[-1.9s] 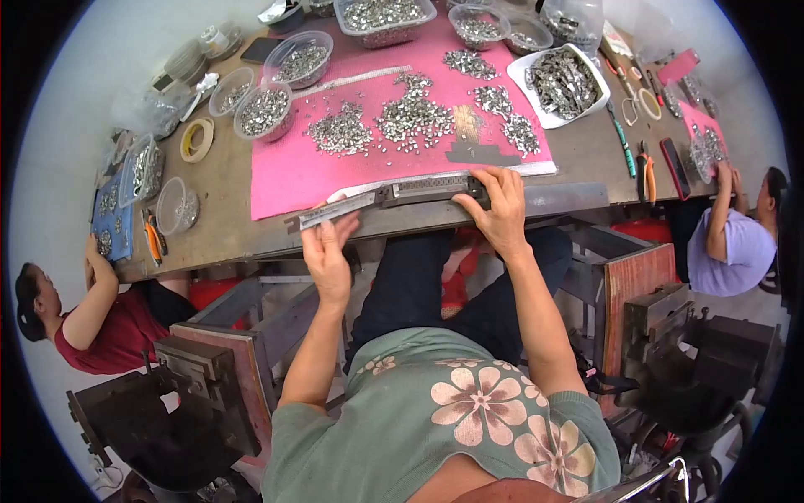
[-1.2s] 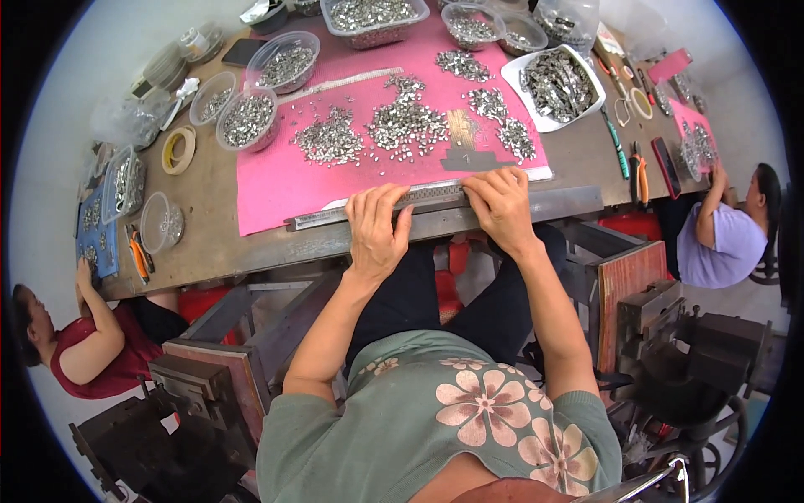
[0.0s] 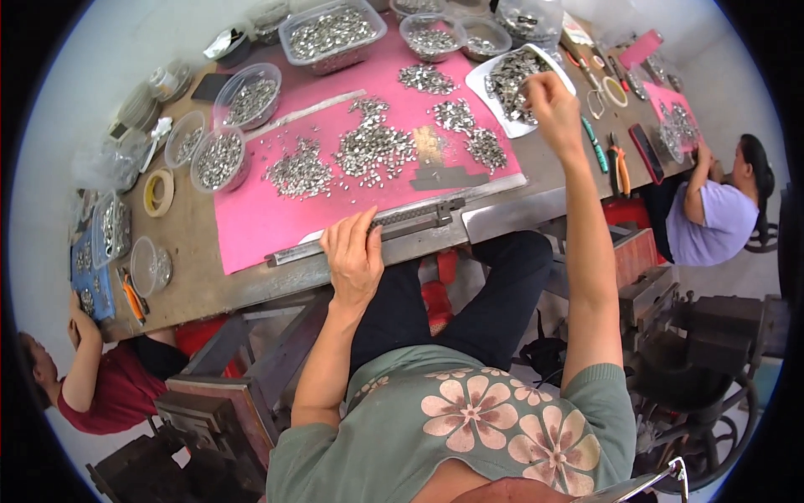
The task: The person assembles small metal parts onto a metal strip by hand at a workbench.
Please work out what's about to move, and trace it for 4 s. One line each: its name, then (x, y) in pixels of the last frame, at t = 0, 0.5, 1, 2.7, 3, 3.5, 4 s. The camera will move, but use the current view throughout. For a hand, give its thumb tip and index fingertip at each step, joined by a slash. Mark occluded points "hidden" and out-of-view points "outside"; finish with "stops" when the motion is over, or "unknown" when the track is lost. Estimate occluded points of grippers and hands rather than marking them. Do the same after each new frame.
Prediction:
left hand: (377, 229)/(372, 206) (379, 230)/(376, 209) (454, 163)/(460, 153) (405, 197)/(409, 191) (401, 196)/(402, 190) (400, 195)/(397, 191) (404, 204)/(404, 201)
right hand: (528, 82)/(525, 84) (470, 181)/(462, 158) (484, 193)/(476, 174) (433, 216)/(433, 209) (433, 216)/(431, 209) (475, 162)/(473, 155) (462, 179)/(462, 176)

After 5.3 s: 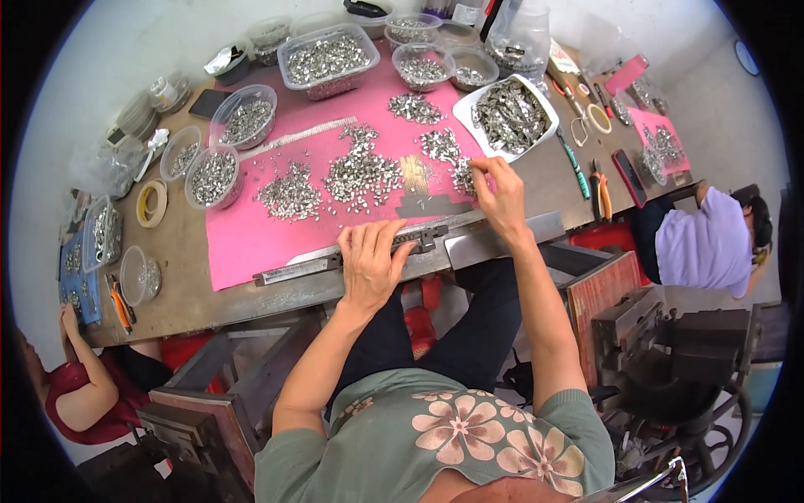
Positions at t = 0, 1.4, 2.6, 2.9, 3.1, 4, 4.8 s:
left hand: (409, 243)/(399, 220) (395, 236)/(395, 212) (317, 223)/(313, 219) (320, 216)/(316, 213) (321, 215)/(318, 212) (360, 253)/(358, 248) (327, 227)/(325, 223)
right hand: (474, 171)/(470, 164) (426, 235)/(426, 230) (348, 223)/(352, 217) (348, 225)/(352, 217) (350, 221)/(353, 217) (373, 219)/(371, 215) (376, 244)/(372, 240)

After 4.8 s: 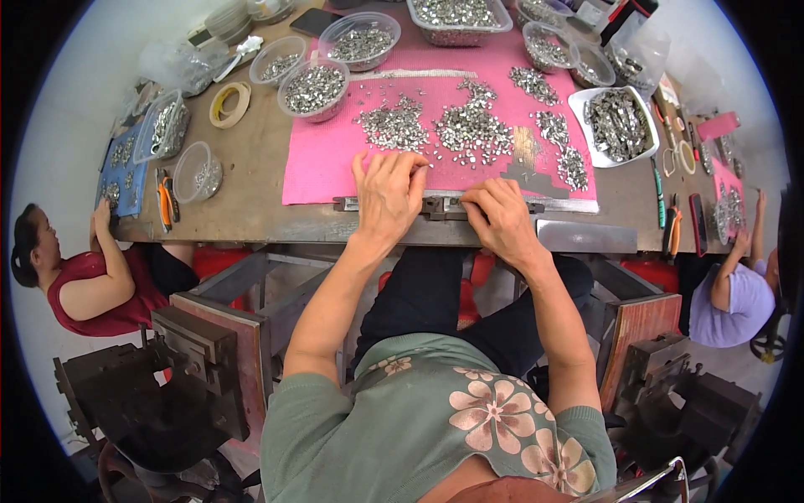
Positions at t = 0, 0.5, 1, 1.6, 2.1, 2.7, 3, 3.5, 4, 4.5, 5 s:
left hand: (424, 171)/(424, 165) (427, 163)/(425, 158) (416, 170)/(416, 167) (415, 179)/(415, 175) (455, 200)/(454, 194) (461, 208)/(461, 200) (459, 210)/(461, 202) (417, 155)/(411, 149) (417, 159)/(411, 155) (415, 159)/(416, 154) (411, 159)/(410, 153)
right hand: (470, 202)/(468, 197) (441, 159)/(446, 154) (436, 151)/(444, 149) (439, 151)/(441, 149) (481, 192)/(484, 188) (478, 208)/(479, 201) (465, 173)/(465, 167) (434, 154)/(436, 148) (482, 204)/(485, 200) (449, 168)/(448, 163) (433, 156)/(437, 151)

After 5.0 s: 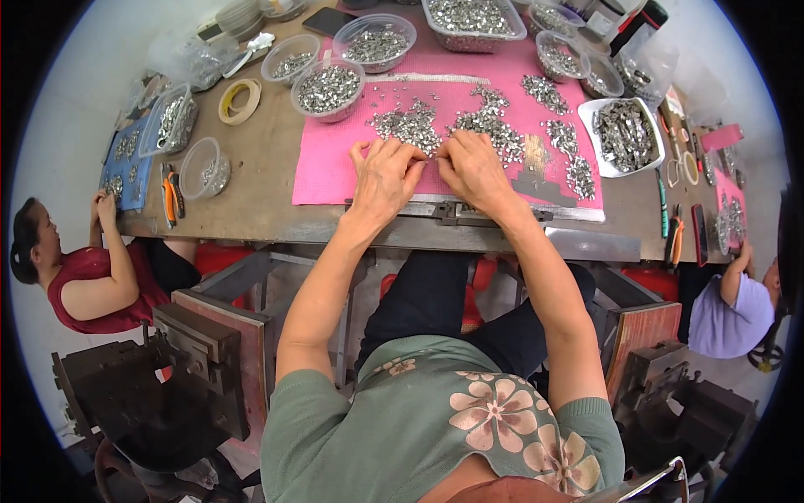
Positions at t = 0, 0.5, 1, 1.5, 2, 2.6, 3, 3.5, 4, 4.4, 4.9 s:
left hand: (420, 163)/(420, 157) (469, 194)/(468, 189) (465, 186)/(464, 166) (456, 203)/(454, 176) (423, 161)/(422, 155) (420, 161)/(417, 155) (417, 166)/(413, 161) (418, 163)/(416, 160) (481, 205)/(482, 200) (491, 211)/(492, 206) (502, 208)/(502, 181)
right hand: (443, 161)/(447, 156) (505, 210)/(508, 206) (504, 217)/(505, 212) (508, 212)/(510, 207) (452, 167)/(452, 161) (449, 165)/(452, 158) (455, 168)/(455, 159) (474, 168)/(479, 167) (503, 214)/(509, 210) (526, 207)/(529, 203) (526, 205)/(530, 199)

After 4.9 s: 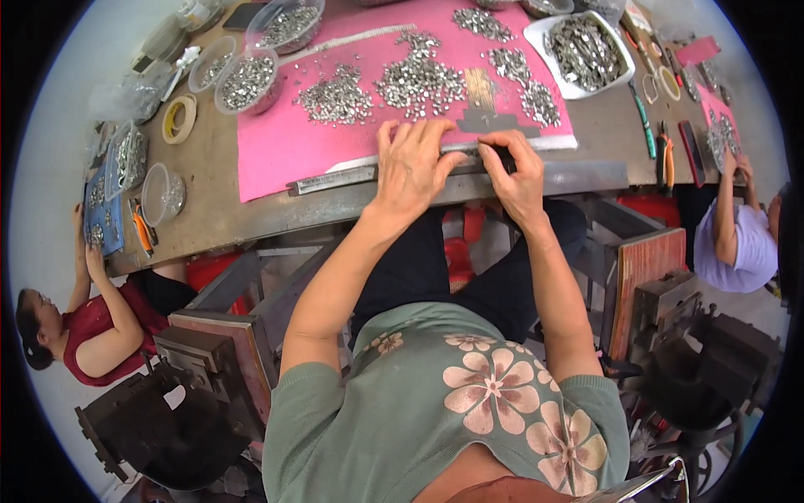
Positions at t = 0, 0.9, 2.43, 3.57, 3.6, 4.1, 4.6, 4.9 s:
left hand: (457, 156)/(450, 127) (405, 188)/(390, 174) (390, 134)/(391, 127) (400, 130)/(398, 122) (398, 127)/(396, 120) (406, 137)/(403, 130) (408, 155)/(403, 148) (410, 167)/(407, 157)
right hand: (483, 147)/(487, 140) (482, 181)/(492, 161) (459, 144)/(446, 130) (434, 131)/(436, 126) (433, 130)/(435, 125) (427, 127)/(431, 121) (435, 146)/(438, 140) (432, 164)/(435, 155)

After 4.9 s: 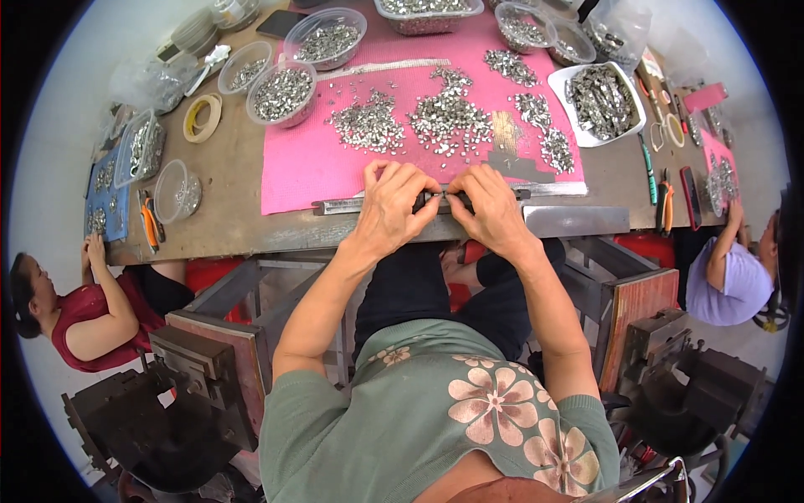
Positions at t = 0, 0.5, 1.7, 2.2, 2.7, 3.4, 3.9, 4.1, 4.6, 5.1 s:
left hand: (433, 199)/(431, 189) (447, 194)/(436, 178) (438, 166)/(439, 160) (439, 171)/(435, 165) (443, 157)/(441, 151) (452, 199)/(451, 191) (438, 153)/(438, 146) (440, 151)/(437, 145) (439, 160)/(437, 156) (439, 163)/(434, 157)
right hand: (453, 198)/(458, 190) (483, 168)/(481, 160) (472, 161)/(472, 153) (474, 163)/(476, 155) (475, 166)/(478, 160) (471, 196)/(474, 189) (462, 156)/(464, 151) (466, 160)/(468, 155) (474, 193)/(476, 187) (480, 171)/(484, 166)

